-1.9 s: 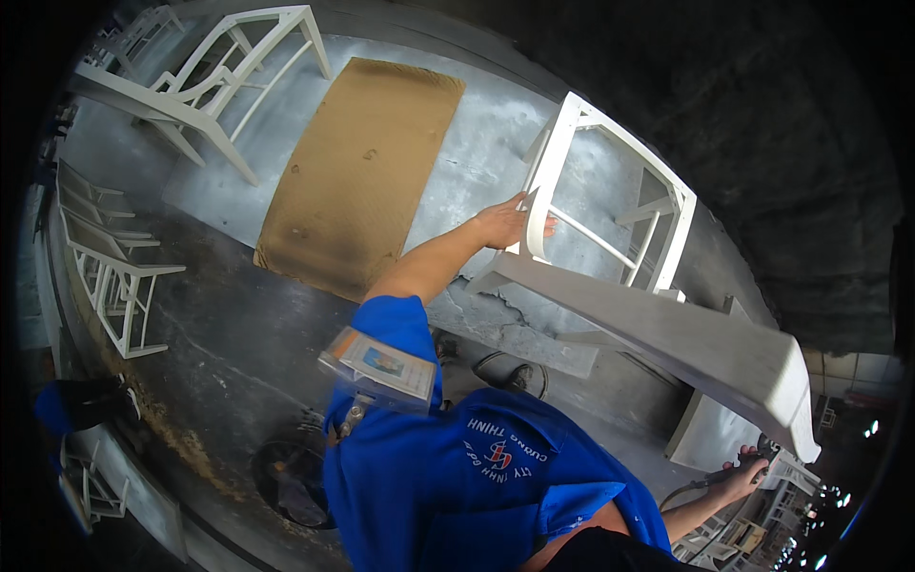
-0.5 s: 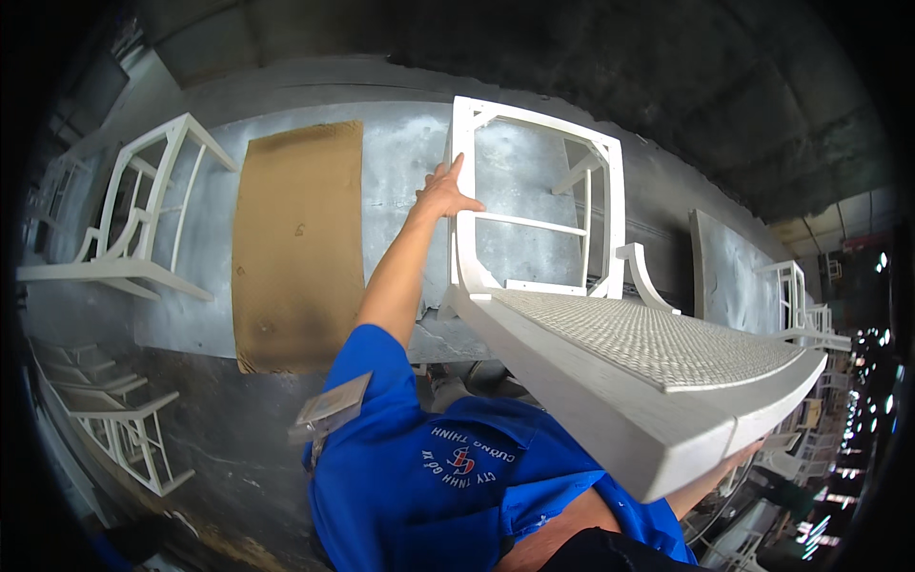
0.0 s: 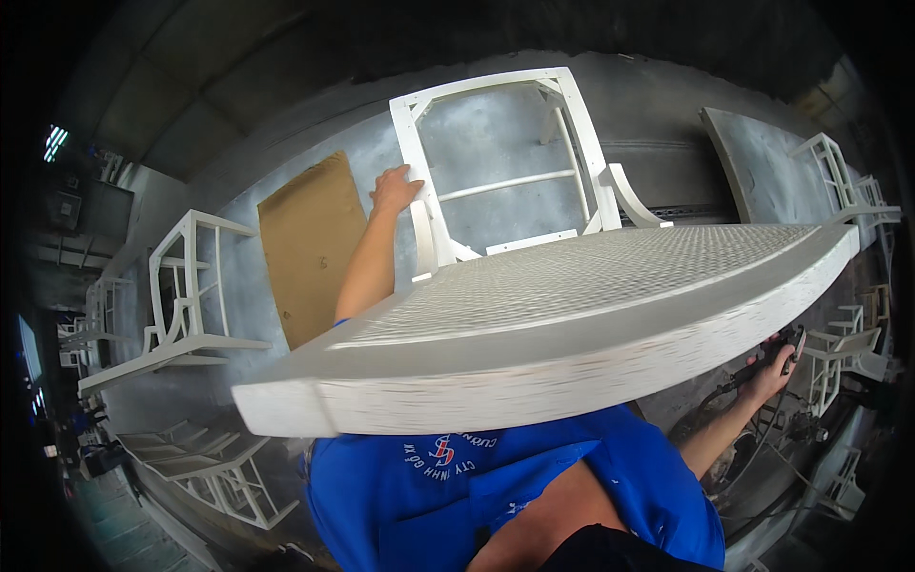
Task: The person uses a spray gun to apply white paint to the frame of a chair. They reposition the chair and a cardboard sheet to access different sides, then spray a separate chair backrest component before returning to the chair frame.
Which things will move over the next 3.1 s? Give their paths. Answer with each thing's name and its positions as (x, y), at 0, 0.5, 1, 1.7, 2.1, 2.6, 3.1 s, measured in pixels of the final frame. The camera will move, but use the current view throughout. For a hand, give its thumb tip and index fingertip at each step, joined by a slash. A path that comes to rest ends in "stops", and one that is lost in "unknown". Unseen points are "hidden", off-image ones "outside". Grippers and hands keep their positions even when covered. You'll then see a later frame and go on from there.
white cane-back chair: (522, 257) (529, 247) (621, 223) (651, 231) (648, 221) (642, 225) (641, 212)
metal spray gun with hose: (772, 353) (810, 204) (834, 183) (806, 130) (782, 97) (771, 89) (783, 120)
left hand: (425, 191)/(412, 165) (276, 392)/(248, 382) (680, 392)/(511, 295) (633, 509)/(510, 425) (614, 468)/(616, 483) (593, 488)/(575, 503) (813, 426)/(801, 451)
right hand: (791, 344)/(795, 330) (817, 211)/(818, 194) (838, 185)/(838, 165) (820, 137)/(807, 112) (799, 109)/(774, 78) (782, 92)/(764, 71) (792, 123)/(779, 105)

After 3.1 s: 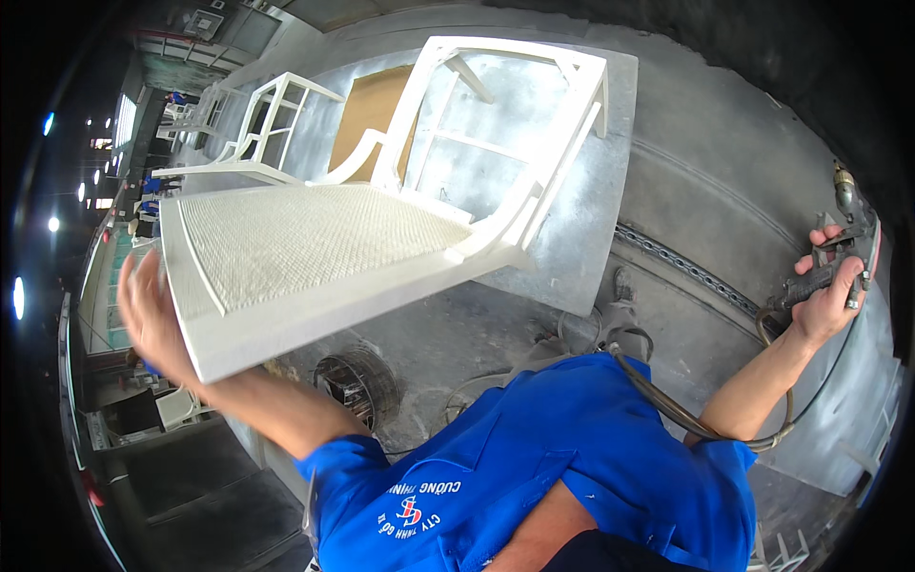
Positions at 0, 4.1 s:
white cane-back chair: (422, 207) (407, 265)
metal spray gun with hose: (846, 243) (789, 273)
left hand: (145, 281)/(137, 262) (369, 185)/(360, 189)
right hand: (856, 257)/(857, 219) (811, 243)/(799, 240)

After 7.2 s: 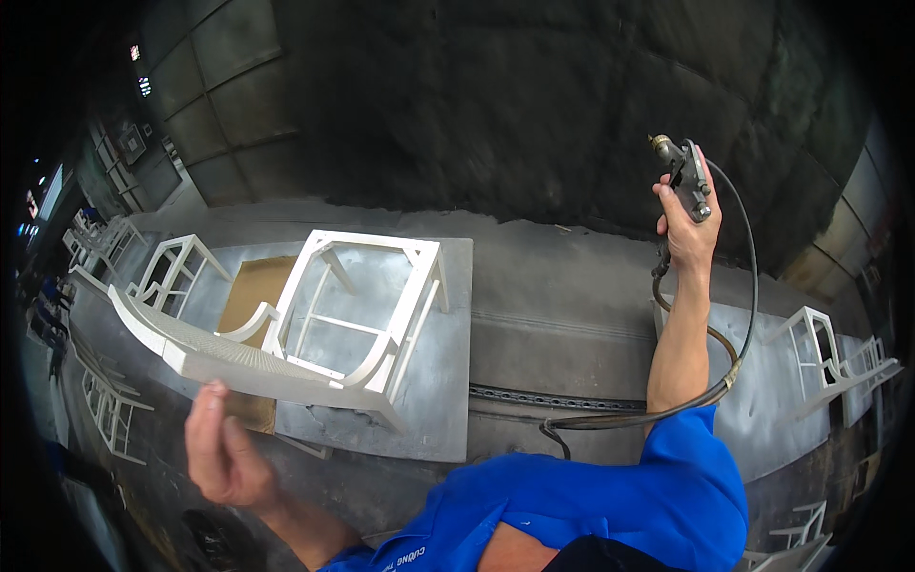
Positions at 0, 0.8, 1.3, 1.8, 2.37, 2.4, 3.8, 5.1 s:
white cane-back chair: (307, 366) (320, 365) (314, 365) (309, 363) (304, 371) (305, 371) (306, 354) (309, 347)
metal spray gun with hose: (686, 176) (679, 164) (661, 152) (649, 150) (544, 243) (538, 245) (467, 256) (375, 327)
left hand: (221, 414)/(211, 389) (148, 350)/(172, 352) (154, 353)/(177, 354) (158, 360)/(179, 353) (154, 357)/(179, 351) (154, 356)/(179, 351) (143, 374)/(174, 360) (137, 384)/(170, 367)
right hand: (668, 184)/(687, 152) (681, 161)/(679, 139) (664, 148)/(661, 129) (651, 147)/(653, 126) (556, 245)/(556, 209) (545, 250)/(547, 213) (466, 262)/(461, 231) (375, 336)/(359, 311)

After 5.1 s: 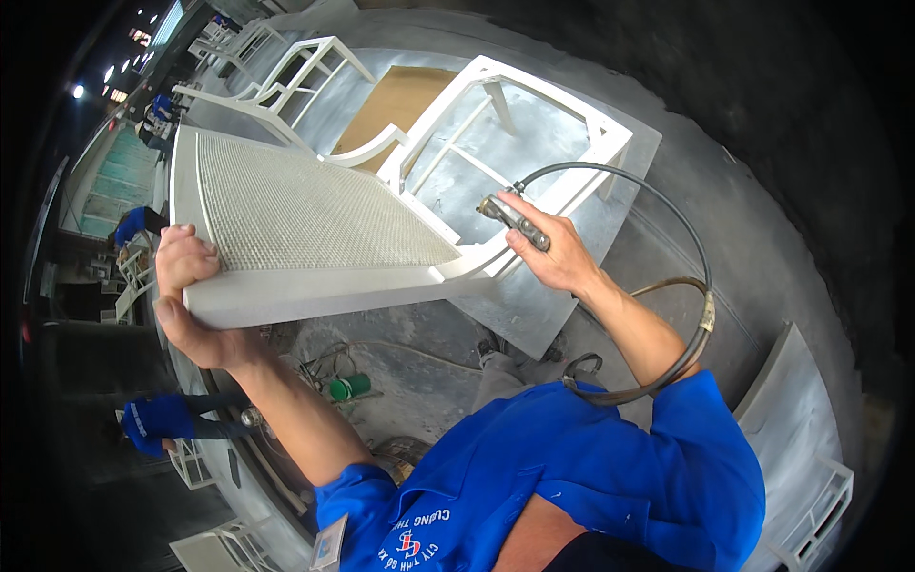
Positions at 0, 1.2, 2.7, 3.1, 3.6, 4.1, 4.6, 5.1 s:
white cane-back chair: (422, 217) (394, 205) (296, 252) (422, 262) (447, 264) (457, 251) (471, 256) (452, 245)
metal spray gun with hose: (515, 219) (534, 217) outside (101, 279) (210, 182) (343, 216) (383, 175) (367, 197)
left hand: (162, 310)/(211, 266) (162, 328)/(184, 208) (309, 332)/(269, 290) (401, 318)/(395, 291) (409, 323)/(417, 306) (388, 327)/(410, 317) (386, 341)/(417, 323) (377, 309)/(409, 315)
right hand: (510, 232)/(503, 190) (520, 234)/(532, 187) outside (105, 273)/(81, 279) (226, 188)/(205, 152) (338, 230)/(352, 197) (376, 182)/(395, 159) (363, 199)/(382, 181)

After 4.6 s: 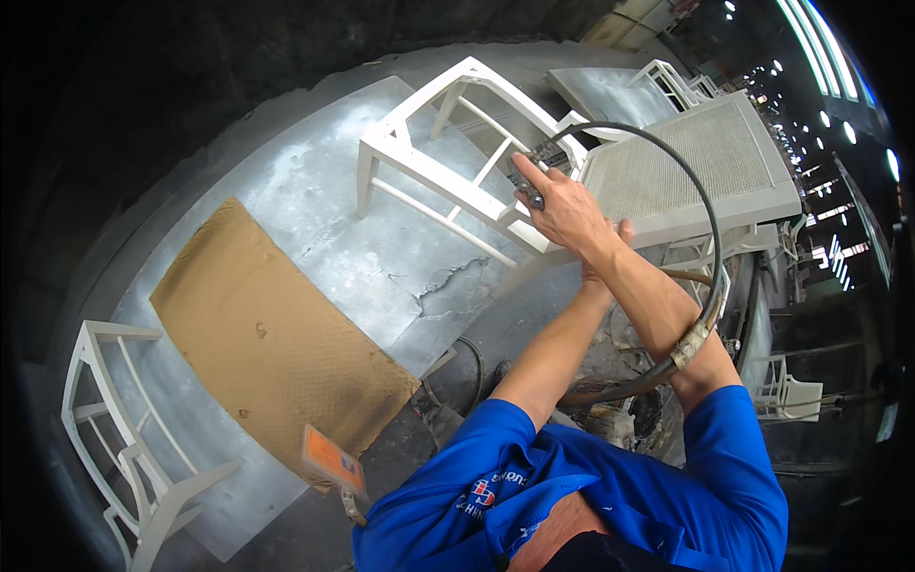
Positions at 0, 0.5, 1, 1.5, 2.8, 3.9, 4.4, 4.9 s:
white cane-back chair: (583, 164) (584, 166) (577, 161) (569, 179) (508, 180) (331, 365) (295, 326) (263, 307)
metal spray gun with hose: (529, 179) (562, 191) (544, 182) (734, 322) hidden hidden hidden (463, 336)
left hand: (634, 248)/(620, 222) (633, 227)/(616, 226) (627, 224)/(609, 226) (604, 242)/(611, 220) (662, 36)/(631, 34) (130, 360)/(147, 348) (278, 494)/(230, 465) (205, 401)/(190, 377)
right hand: (524, 196)/(519, 158) (551, 206)/(554, 169) (536, 196)/(539, 154) (712, 345)/(749, 295) (569, 234)/(566, 218) (513, 356)/(489, 327) (421, 301)/(420, 281) (555, 196)/(535, 139)

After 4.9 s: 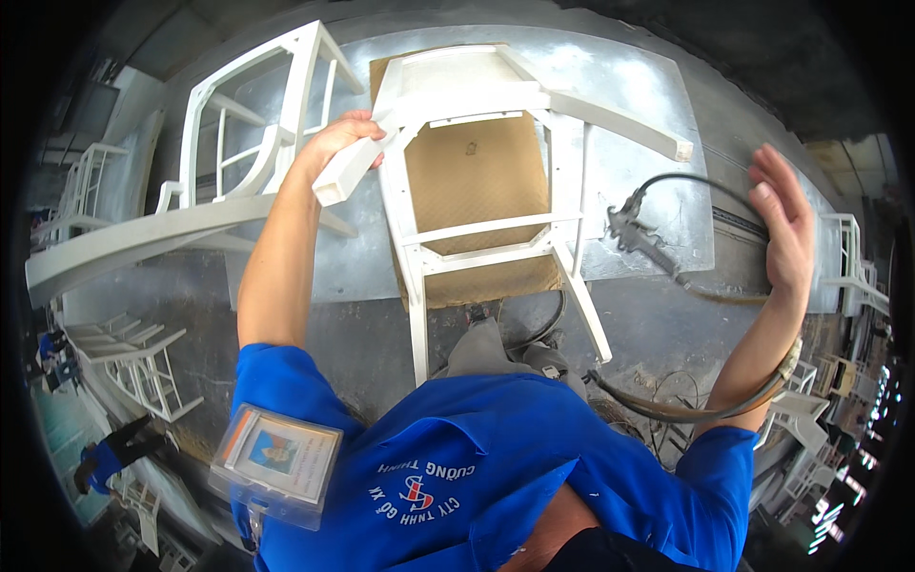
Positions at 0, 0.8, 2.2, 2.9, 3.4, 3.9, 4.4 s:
white cane-back chair: (469, 122) (487, 161) stops
metal spray gun with hose: (636, 233) (707, 388) (864, 396) hidden hidden (832, 300) (858, 285)
left hand: (381, 136)/(373, 119) (704, 442)/(707, 429) (649, 416)/(652, 407) (656, 431)/(660, 421) (704, 395)/(706, 385) (692, 394)/(694, 381) (689, 388)/(687, 375)
right hand: (756, 184)/(760, 149) (761, 324)/(775, 295) (864, 412)/(879, 374) unknown

